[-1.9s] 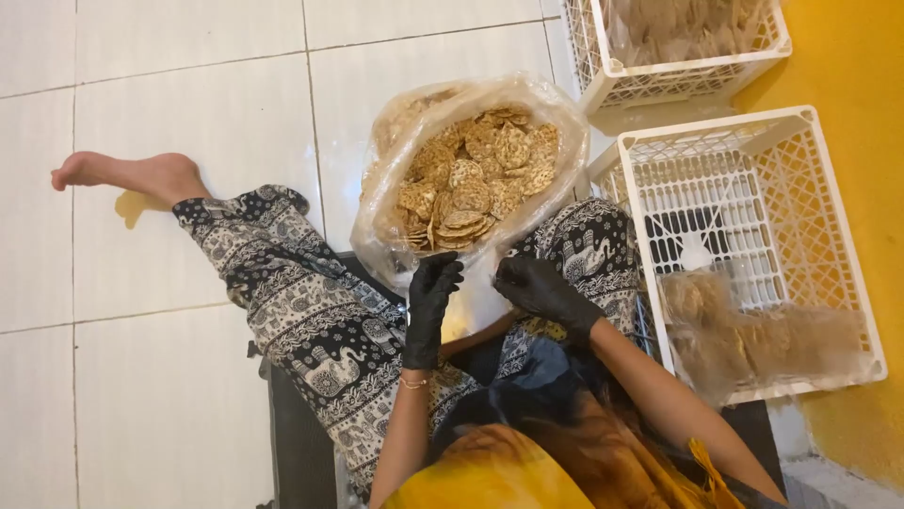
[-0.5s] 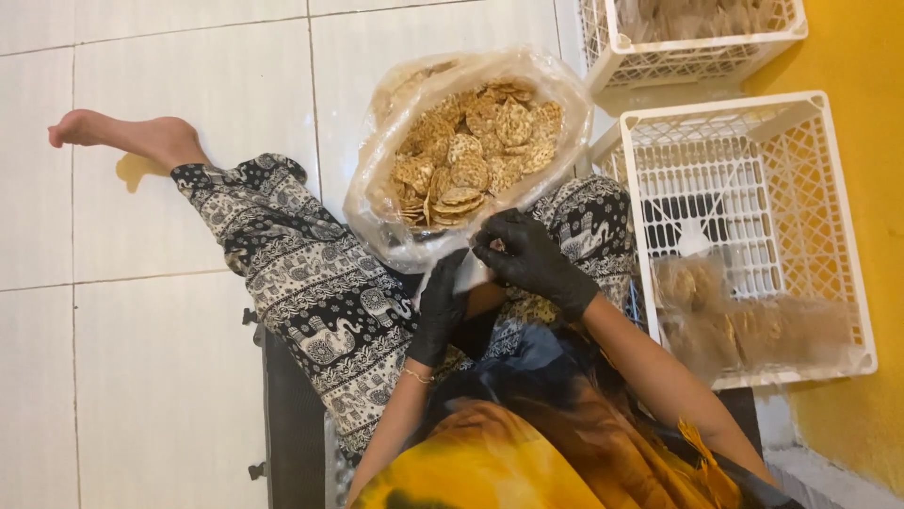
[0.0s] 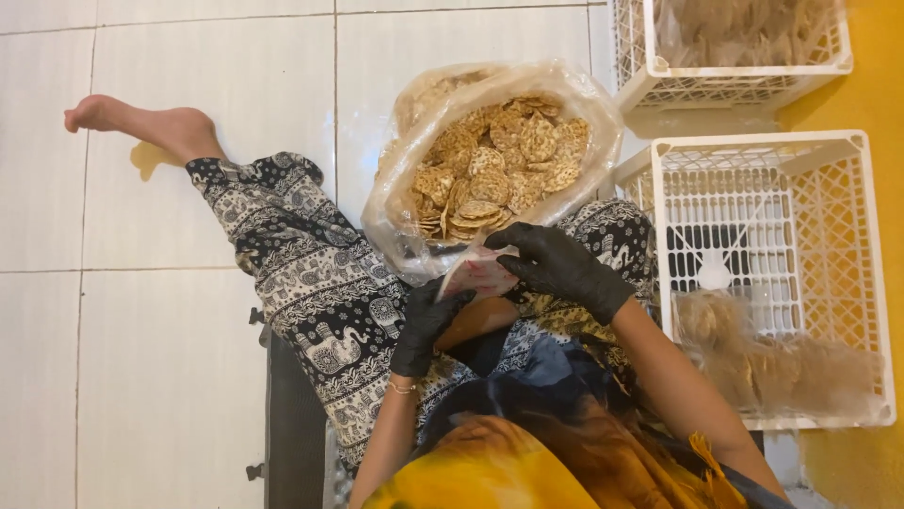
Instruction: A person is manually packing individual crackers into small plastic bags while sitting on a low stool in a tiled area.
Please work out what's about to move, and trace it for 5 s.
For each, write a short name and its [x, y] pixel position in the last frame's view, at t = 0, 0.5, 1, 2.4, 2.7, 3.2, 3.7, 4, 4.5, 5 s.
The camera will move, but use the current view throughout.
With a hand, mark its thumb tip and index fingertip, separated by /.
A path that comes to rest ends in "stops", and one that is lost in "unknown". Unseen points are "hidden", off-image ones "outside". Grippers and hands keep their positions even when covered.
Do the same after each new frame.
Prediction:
pink-printed pack of plastic bags: [475, 277] [472, 275] [515, 319] [541, 351] [525, 342] [503, 300] [506, 298] [493, 297] [487, 287] [492, 299]
left hand: [474, 296]/[465, 285] [468, 297]/[460, 283] [481, 329]/[504, 309] [538, 359]/[551, 365] [529, 344]/[533, 345] [483, 342]/[480, 302] [495, 322]/[482, 297] [470, 301]/[483, 284] [487, 295]/[477, 277] [492, 297]/[481, 278]
right hand: [504, 258]/[482, 239] [495, 257]/[477, 236] [564, 243]/[553, 235] [543, 276]/[536, 259] [542, 277]/[532, 257] [575, 255]/[577, 247] [538, 298]/[529, 296] [517, 311]/[532, 294] [506, 279]/[525, 287] [504, 289]/[510, 280]

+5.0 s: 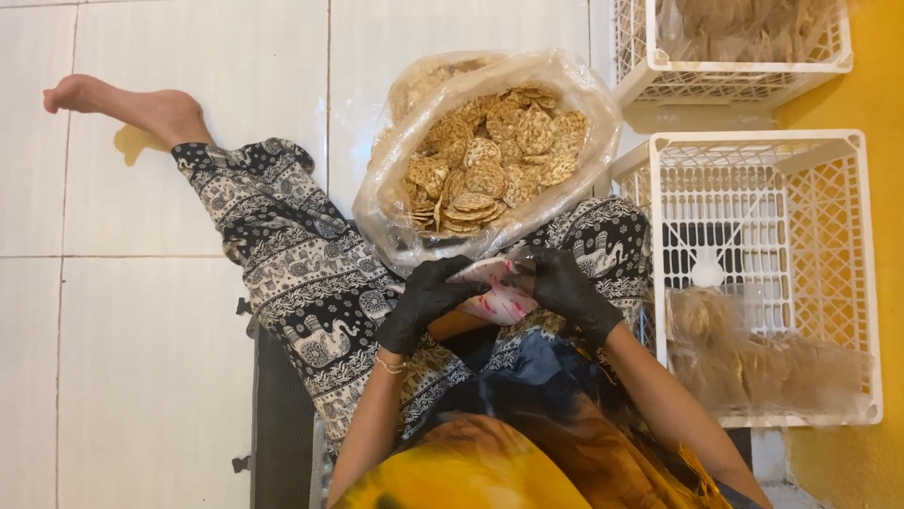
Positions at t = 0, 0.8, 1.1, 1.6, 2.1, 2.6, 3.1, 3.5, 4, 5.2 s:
pink-printed pack of plastic bags: [487, 290] [487, 284] [490, 283] [469, 325] [462, 304] stops
small clear plastic bag: hidden hidden [522, 266] [585, 271] [549, 248] [537, 240] [474, 225] [371, 251] [404, 257] [479, 234]
left hand: [488, 287]/[477, 268] [494, 272]/[472, 248] [505, 269]/[482, 244] [502, 307]/[488, 284] [465, 260]/[493, 237] [484, 271]/[460, 225] [375, 246]/[370, 240] [320, 254]/[306, 263] [406, 255]/[387, 264] [470, 260]/[461, 256]
right hand: [500, 280]/[506, 270] [511, 269]/[526, 254] [531, 255]/[535, 246] [659, 201]/[656, 198] [644, 199]/[638, 196] [622, 202]/[619, 197] [571, 213]/[583, 185] [460, 278]/[447, 264] [437, 274]/[428, 255] [495, 248]/[507, 242]

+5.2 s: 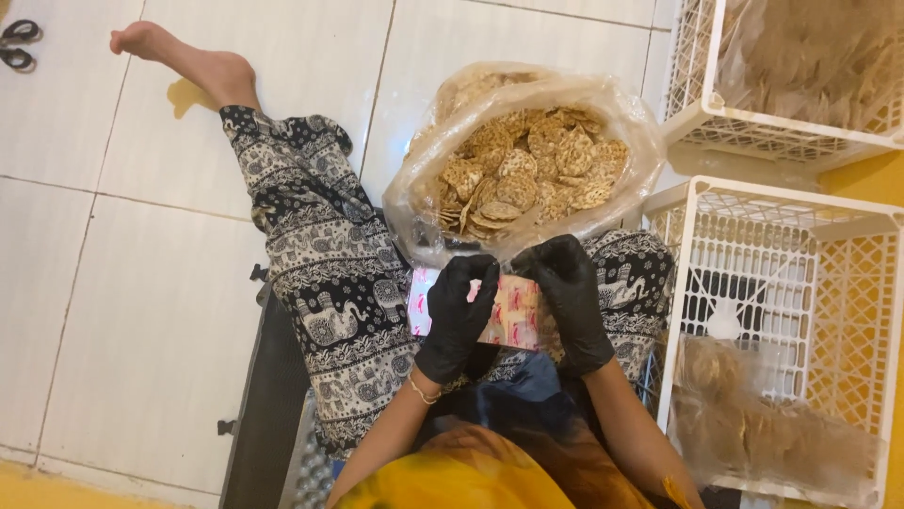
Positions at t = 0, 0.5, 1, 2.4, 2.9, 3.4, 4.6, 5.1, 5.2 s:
small clear plastic bag: [511, 243] [525, 231] [518, 234] [531, 228] [525, 227] [522, 226] [505, 245] [503, 250] [503, 253]
left hand: [498, 267]/[489, 262] [505, 271]/[495, 262] [512, 276]/[512, 273] [506, 276]/[499, 267] [510, 271]/[504, 261] [490, 261]/[487, 251] [484, 246]/[474, 253] [475, 236]/[472, 252] [483, 239]/[481, 255]
right hand: [524, 260]/[537, 256] [527, 265]/[543, 236] [520, 301]/[520, 273] [507, 285]/[492, 261] [533, 259]/[530, 240] [545, 248]/[549, 244] [522, 238]/[530, 232] [545, 234]/[541, 233] [538, 233]/[533, 234]

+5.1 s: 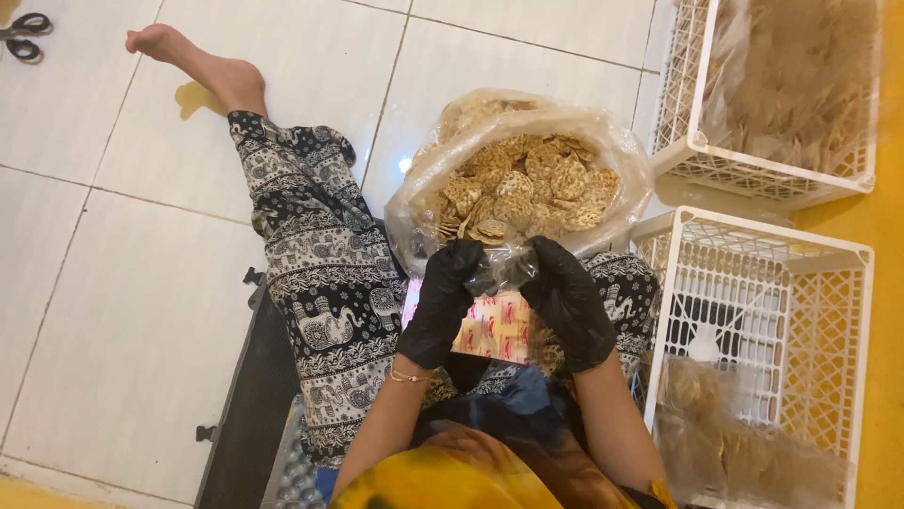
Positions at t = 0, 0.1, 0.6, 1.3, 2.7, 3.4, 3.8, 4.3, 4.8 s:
small clear plastic bag: [506, 260] [506, 262] [499, 262] [507, 260] [505, 273] [517, 283] [516, 303] [511, 302] [505, 253]
left hand: [480, 245]/[476, 260] [488, 248]/[485, 263] [471, 242]/[479, 255] [467, 250]/[469, 261] [478, 274]/[480, 258] [501, 283]/[507, 265] [484, 300]/[492, 280] [492, 281]/[498, 279] [472, 265]/[477, 261]
right hand: [546, 247]/[542, 246] [541, 245]/[535, 245] [544, 260]/[533, 229] [509, 291]/[526, 242] [548, 269]/[554, 231] [522, 274]/[532, 247] [521, 274]/[525, 242] [521, 267]/[521, 243] [508, 305]/[515, 233]

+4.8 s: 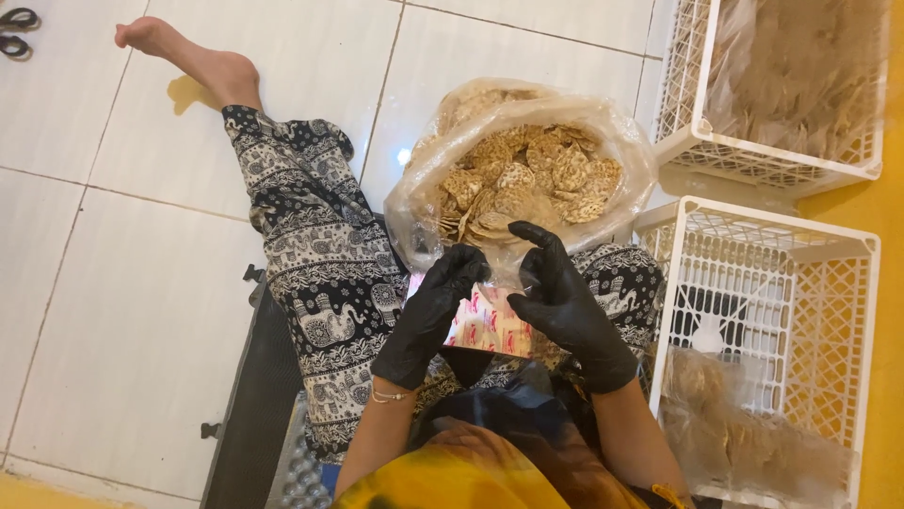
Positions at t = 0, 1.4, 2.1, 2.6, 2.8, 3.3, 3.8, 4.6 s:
small clear plastic bag: [506, 247] [511, 233] [506, 220] [503, 221] [511, 225] [534, 235] [522, 227] [524, 216]
left hand: [472, 261]/[477, 256] [485, 268]/[481, 250] [485, 263]/[469, 245] [475, 262]/[470, 260] [487, 266]/[490, 258] [514, 264]/[510, 261] [538, 285]/[530, 265] [539, 284]/[539, 273]
right hand: [509, 301]/[515, 227] [529, 268]/[511, 221] [529, 255]/[522, 218] [537, 262]/[533, 256] [548, 256]/[545, 238] [521, 293]/[517, 281] [514, 265]/[529, 244] [539, 240]/[531, 211]

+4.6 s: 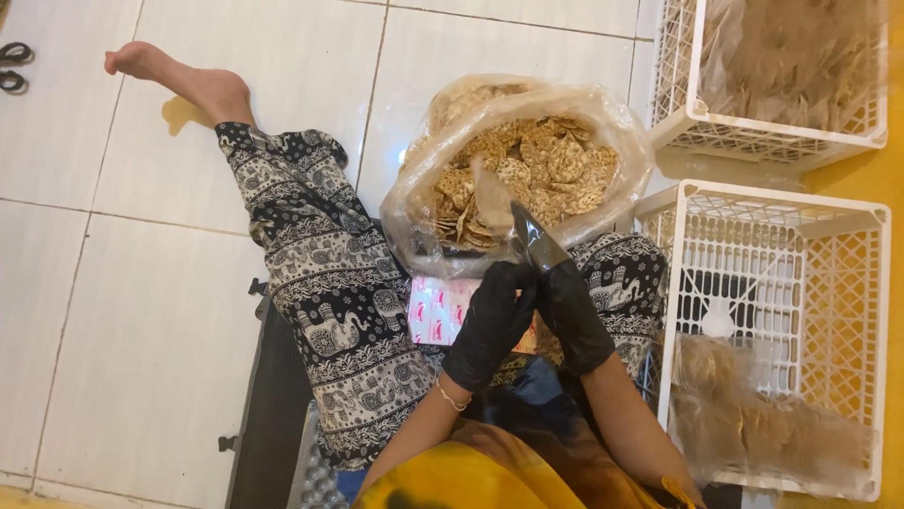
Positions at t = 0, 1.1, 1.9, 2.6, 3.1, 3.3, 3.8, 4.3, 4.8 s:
small clear plastic bag: [514, 216] [516, 221] [511, 225] [523, 255] [482, 269] [458, 257] [453, 240] [442, 233] [449, 228]
left hand: [534, 284]/[532, 273] [554, 295]/[549, 286] [540, 294]/[533, 285] [510, 276]/[502, 261] [421, 244]/[420, 241] [394, 243]/[392, 240] [484, 281]/[468, 255] [446, 266]/[445, 235] [438, 252]/[438, 236]
right hand: [530, 240]/[522, 211] [559, 215]/[523, 195] [498, 229]/[499, 182] [532, 258]/[520, 193] [486, 280]/[462, 252] [500, 271]/[485, 239] [473, 287]/[468, 231] [476, 268]/[454, 262] [524, 203]/[541, 175]

